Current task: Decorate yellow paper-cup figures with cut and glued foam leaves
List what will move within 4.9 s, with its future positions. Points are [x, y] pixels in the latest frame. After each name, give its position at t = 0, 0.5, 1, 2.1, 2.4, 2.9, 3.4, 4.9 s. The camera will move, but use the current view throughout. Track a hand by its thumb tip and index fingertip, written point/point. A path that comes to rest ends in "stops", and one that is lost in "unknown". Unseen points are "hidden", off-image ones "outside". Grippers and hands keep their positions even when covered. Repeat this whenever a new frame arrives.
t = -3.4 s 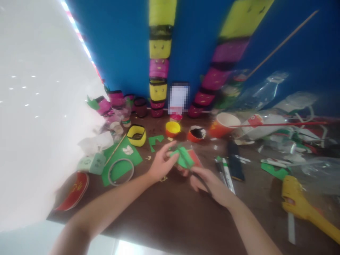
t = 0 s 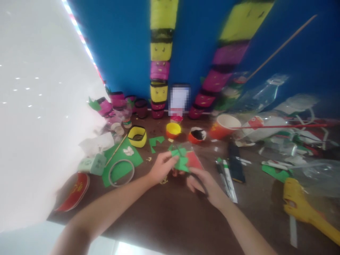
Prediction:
left hand: [181, 156]/[180, 164] [180, 157]/[176, 167] [179, 157]/[177, 167] [176, 156]/[175, 165] [176, 155]/[175, 163] [177, 154]/[177, 163] [179, 156]/[178, 165] [175, 151]/[176, 157]

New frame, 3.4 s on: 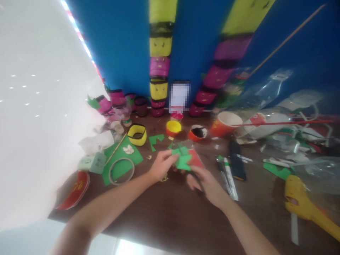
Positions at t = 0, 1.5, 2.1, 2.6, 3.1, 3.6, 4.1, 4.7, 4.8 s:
left hand: [179, 154]/[178, 163] [175, 149]/[176, 155] [179, 152]/[177, 160] [182, 154]/[178, 162] [182, 155]/[178, 160] [182, 155]/[179, 160] [180, 155]/[178, 159] stops
right hand: [183, 174]/[182, 176] [184, 172]/[187, 176] [191, 178]/[193, 181] [189, 177]/[191, 182] [190, 175]/[192, 179] [189, 175]/[192, 180] [190, 176]/[192, 181] stops

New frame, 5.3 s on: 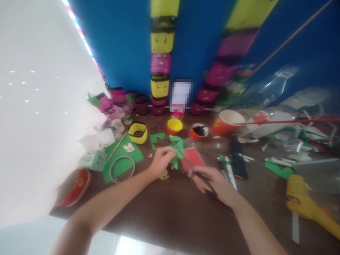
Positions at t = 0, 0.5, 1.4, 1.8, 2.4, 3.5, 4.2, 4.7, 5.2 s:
green foam leaf cutout: [175, 158] [175, 158] [185, 172] [187, 155] [189, 152] [206, 182] [241, 218] [216, 204] [206, 212]
black-handled scissors: [195, 172] [194, 172] [205, 165] [213, 156] [219, 175] [216, 179] stops
yellow cup with black rim: [138, 132] [138, 132] [138, 132] [138, 132] [138, 132] [138, 132] [137, 132] [163, 145] [203, 179]
left hand: [178, 151]/[176, 158] [178, 150]/[176, 158] [187, 161]/[191, 154] [179, 156]/[182, 156] [182, 156]/[182, 157] [193, 179]/[182, 173] [146, 135]/[120, 125] [166, 147]/[145, 126] [222, 204]/[185, 133]
right hand: [190, 176]/[192, 182] [190, 176]/[192, 182] [193, 171]/[197, 164] [205, 160]/[207, 155] [207, 178]/[214, 182] [273, 226]/[261, 208] [246, 222]/[243, 217] [219, 207]/[219, 197] [231, 206]/[240, 167]

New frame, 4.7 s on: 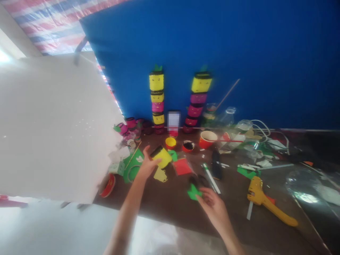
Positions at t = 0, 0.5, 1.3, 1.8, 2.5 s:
green foam leaf cutout: [194, 193] [184, 194] stops
yellow cup with black rim: [161, 157] [181, 174] [183, 172] [182, 170] [187, 172]
yellow hot glue gun: [261, 197] [261, 197] [262, 198] [246, 198] [223, 197]
left hand: [162, 158]/[150, 145] [181, 180]/[171, 150] [186, 176]/[171, 158] [185, 174]/[170, 158] [190, 179]/[173, 160]
right hand: [196, 195]/[199, 191] [190, 185]/[198, 167] [258, 203]/[259, 195] unknown

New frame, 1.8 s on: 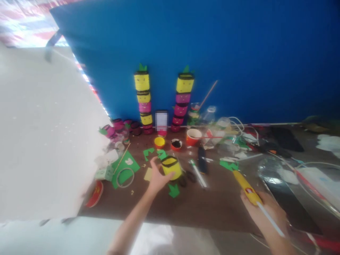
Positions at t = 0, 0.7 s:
yellow hot glue gun: [228, 187] [209, 189]

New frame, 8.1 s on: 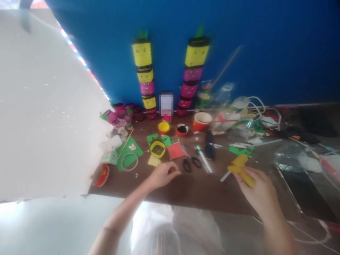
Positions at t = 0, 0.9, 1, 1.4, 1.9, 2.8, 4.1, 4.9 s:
green foam leaf cutout: [179, 176] [182, 176] [184, 174] [188, 163] [180, 155] hidden [172, 161] [173, 162]
yellow cup with black rim: [158, 149] [158, 149] [157, 148] [160, 149] [164, 158] [167, 160] [172, 168] [173, 169]
left hand: [180, 171]/[177, 173] [157, 159]/[152, 144] [155, 158]/[149, 136] [162, 158]/[154, 133] [171, 166]/[149, 148] [172, 168]/[152, 150] [170, 180]/[163, 148] [171, 183]/[163, 149]
right hand: [234, 173]/[234, 168] [185, 172]/[183, 173] [187, 169]/[186, 169] [193, 160]/[190, 157] [185, 160]/[181, 158] [185, 163]/[180, 156] [182, 187]/[173, 173] [181, 192]/[172, 171]

